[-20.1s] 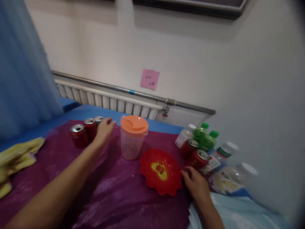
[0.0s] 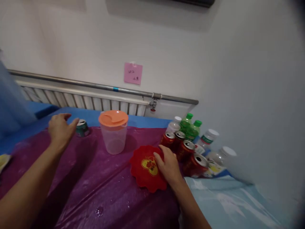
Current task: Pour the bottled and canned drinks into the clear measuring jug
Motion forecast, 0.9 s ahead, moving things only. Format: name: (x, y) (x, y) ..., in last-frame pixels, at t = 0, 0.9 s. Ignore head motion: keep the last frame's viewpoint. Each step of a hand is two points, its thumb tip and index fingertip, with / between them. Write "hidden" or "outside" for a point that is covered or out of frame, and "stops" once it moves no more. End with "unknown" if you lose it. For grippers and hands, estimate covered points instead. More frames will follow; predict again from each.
green drink can: (82, 128) (104, 167)
left hand: (81, 119)/(71, 118) (96, 172)/(101, 140)
right hand: (155, 152)/(156, 146) (120, 199)/(126, 154)

